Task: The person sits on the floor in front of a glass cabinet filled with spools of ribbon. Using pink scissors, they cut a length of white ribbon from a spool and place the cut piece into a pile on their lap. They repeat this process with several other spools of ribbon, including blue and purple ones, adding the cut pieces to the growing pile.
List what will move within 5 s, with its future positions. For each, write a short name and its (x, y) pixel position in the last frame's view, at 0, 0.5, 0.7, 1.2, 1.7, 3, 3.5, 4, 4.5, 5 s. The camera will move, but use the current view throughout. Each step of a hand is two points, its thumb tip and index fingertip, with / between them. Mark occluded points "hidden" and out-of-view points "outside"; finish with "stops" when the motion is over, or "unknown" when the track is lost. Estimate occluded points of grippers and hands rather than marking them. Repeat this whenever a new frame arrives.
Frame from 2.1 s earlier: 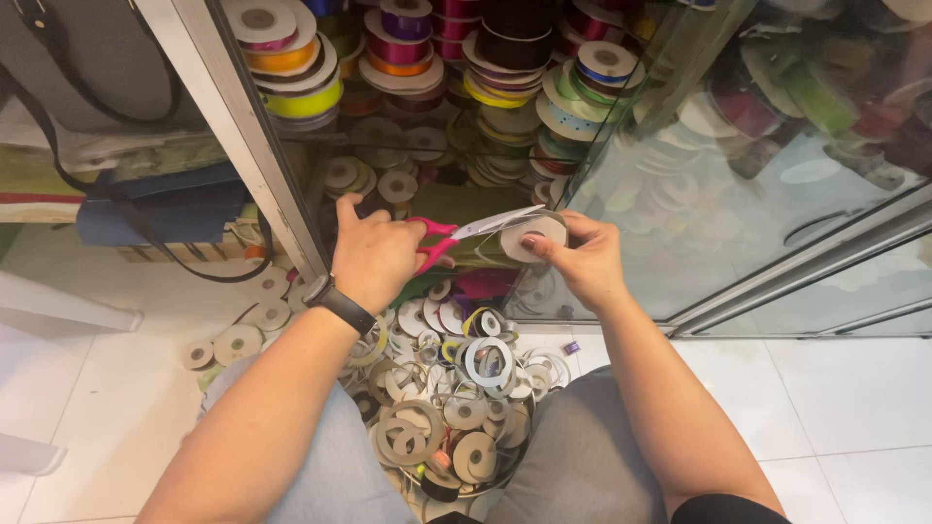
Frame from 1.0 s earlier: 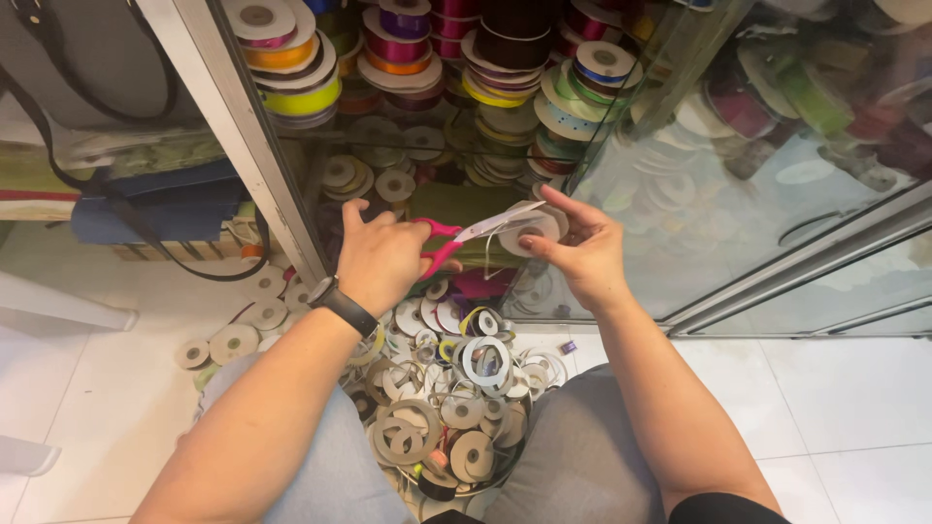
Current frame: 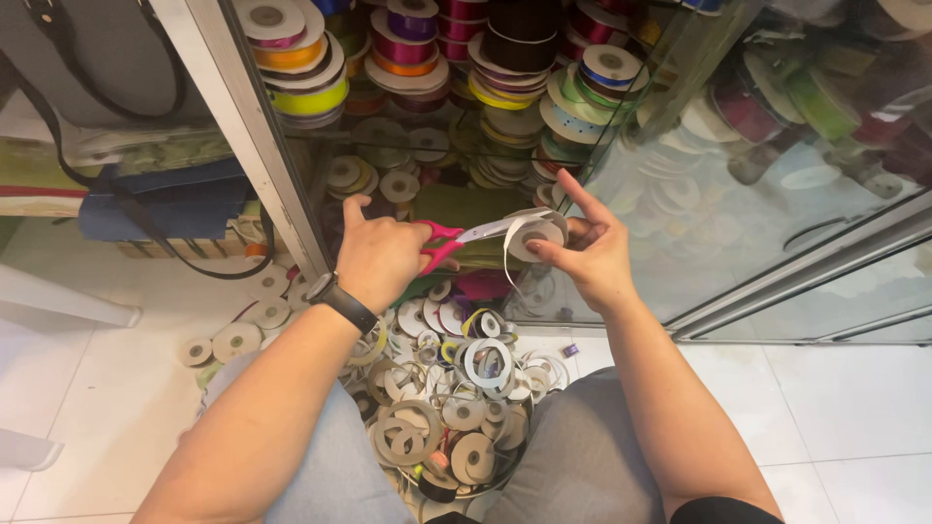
left hand: (424, 267)/(416, 262) (427, 266)/(423, 259) (423, 264)/(418, 257) (422, 265)/(413, 263) (431, 271)/(423, 263) (484, 283)/(446, 281) (461, 275)/(433, 279) (440, 271)/(429, 272) (442, 276)/(434, 259) (431, 273)/(422, 266)
right hand: (526, 255)/(561, 182) (523, 268)/(552, 188) (530, 260)/(562, 185) (529, 252)/(568, 178) (525, 255)/(553, 190) (532, 237)/(544, 217) (539, 233)/(547, 211) (530, 241)/(541, 212) (518, 254)/(541, 209) (526, 249)/(560, 196)

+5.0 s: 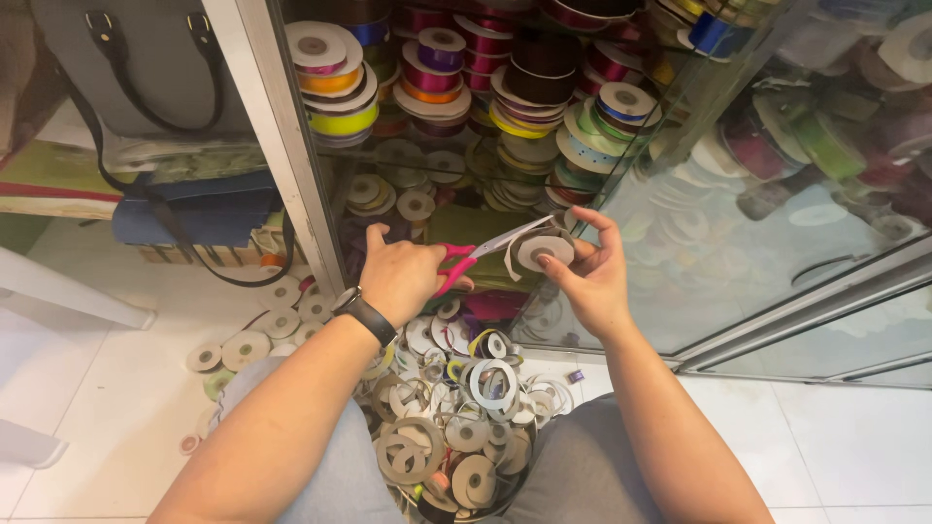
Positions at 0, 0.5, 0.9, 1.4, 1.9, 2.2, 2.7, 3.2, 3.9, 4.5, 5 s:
right hand: (538, 271)/(573, 222) (541, 269)/(581, 213) (536, 275)/(572, 219) (546, 270)/(589, 210) (542, 275)/(586, 213) (554, 261)/(595, 211) (542, 273)/(590, 211) (544, 270)/(598, 212) (559, 260)/(610, 210) (538, 280)/(578, 217) (554, 263)/(608, 204)

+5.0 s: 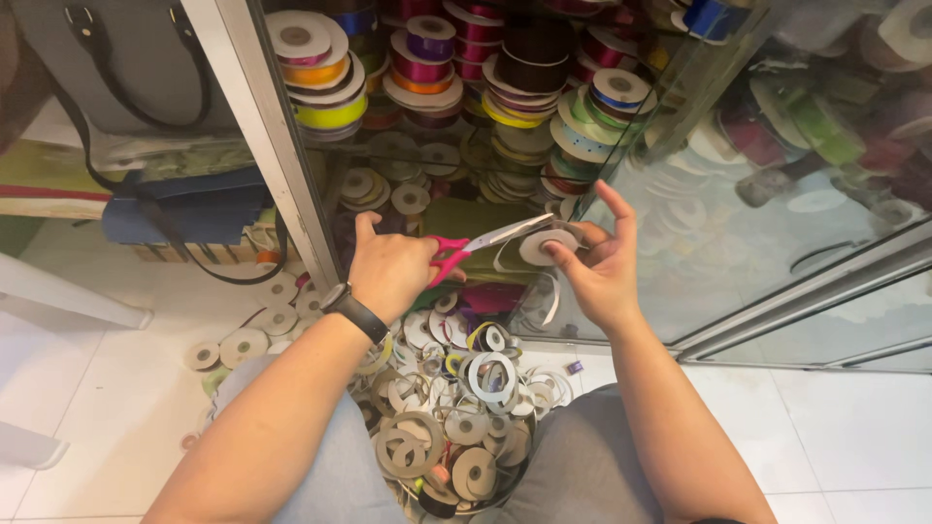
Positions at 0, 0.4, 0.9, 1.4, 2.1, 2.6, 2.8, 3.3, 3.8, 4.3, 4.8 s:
small white cardboard ribbon spool: (548, 246) (533, 257) (532, 253) (536, 254) (561, 242) (540, 259) (545, 257) (553, 244) (540, 255) (542, 248) (551, 244)
left hand: (436, 281)/(425, 279) (453, 289)/(445, 272) (478, 297)/(448, 280) (448, 288)/(438, 281) (440, 285)/(427, 287) (448, 292)/(438, 282) (444, 288)/(434, 284) (442, 286)/(430, 285) (463, 290)/(447, 277) (448, 290)/(438, 280) (440, 285)/(429, 281)
right hand: (549, 255)/(604, 194) (536, 265)/(583, 204) (536, 265)/(579, 207) (536, 265)/(584, 204) (557, 251)/(606, 198) (531, 273)/(575, 206) (537, 269)/(587, 202) (550, 256)/(602, 196) (538, 270)/(579, 207) (539, 263)/(583, 202) (545, 259)/(592, 201)

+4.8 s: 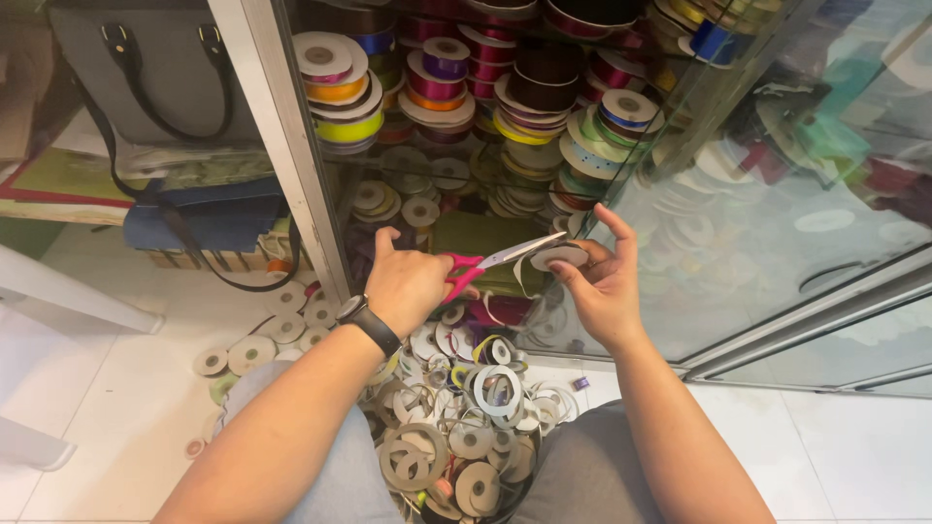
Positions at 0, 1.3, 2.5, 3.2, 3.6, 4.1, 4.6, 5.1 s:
pink-handled scissors: (489, 262) (471, 232) (498, 264) (499, 264) (499, 264) (491, 265) stops
small white cardboard ribbon spool: (559, 258) (519, 276) (547, 256) (544, 258) (554, 260) (557, 259) (552, 260) (544, 265)
left hand: (449, 296)/(439, 292) (513, 290)/(504, 282) (505, 316)/(471, 305) (512, 317)/(474, 312) (490, 308)/(461, 306) (457, 306)/(447, 303) (461, 300)/(451, 296) (453, 300)/(439, 304)
right hand: (554, 273)/(601, 217) (516, 298)/(517, 297) (548, 265)/(563, 251) (544, 267)/(561, 256) (550, 267)/(569, 251) (557, 271)/(572, 250) (545, 274)/(553, 250) (544, 280)/(545, 261)

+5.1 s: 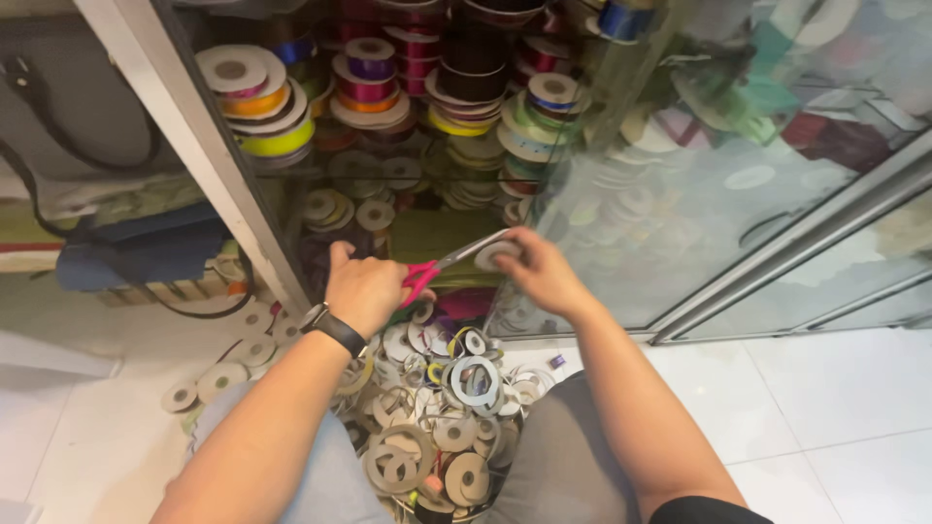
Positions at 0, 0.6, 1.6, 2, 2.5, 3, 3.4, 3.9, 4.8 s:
pink-handled scissors: (444, 262) (391, 320) (421, 297) (398, 315) (400, 231) (448, 260) (448, 257) (447, 259) (441, 267)
small white cardboard ribbon spool: (498, 255) (504, 335) (501, 335) (496, 334) (492, 247) (491, 248) (487, 252) (492, 248) (488, 261)
left hand: (413, 301)/(399, 307) (377, 340)/(365, 327) (404, 336)/(388, 329) (399, 347)/(376, 352) (435, 282)/(389, 263) (460, 309)/(421, 266) (460, 307)/(419, 261) (450, 298)/(416, 289) (413, 304)/(406, 287)
right hand: (499, 270)/(498, 251) (496, 355)/(489, 337) (497, 352)/(489, 338) (500, 352)/(484, 338) (490, 257)/(504, 239) (492, 258)/(506, 246) (485, 261)/(500, 251) (490, 258)/(509, 247) (484, 275)/(500, 253)

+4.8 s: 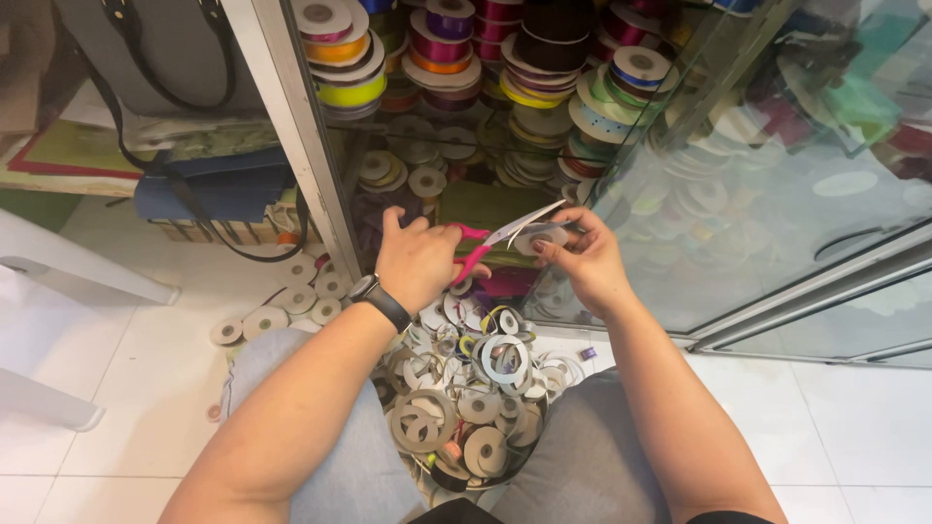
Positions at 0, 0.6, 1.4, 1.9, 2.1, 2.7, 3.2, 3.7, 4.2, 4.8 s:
pink-handled scissors: (492, 239) (490, 226) (497, 239) (494, 243) (494, 243) (487, 223) (451, 193) (479, 213) (494, 233) (498, 234)
small white cardboard ribbon spool: (542, 239) (549, 231) (544, 235) (552, 236) (548, 241) (547, 238) (528, 238) (512, 246) (551, 219) (544, 224)
left hand: (460, 272)/(454, 255) (463, 269)/(450, 263) (502, 287)/(465, 279) (465, 282)/(454, 282) (457, 281)/(450, 275) (463, 271)/(453, 263) (489, 227)/(499, 249) (505, 272)/(493, 245) (514, 284)/(475, 287) (508, 292)/(476, 281)
right hand: (535, 252)/(555, 232) (546, 242)/(563, 224) (539, 244)/(554, 229) (547, 246)/(557, 231) (541, 253)/(550, 236) (539, 254)/(544, 233) (527, 254)/(527, 240) (512, 257)/(522, 225) (557, 232)/(573, 212) (549, 236)/(564, 214)

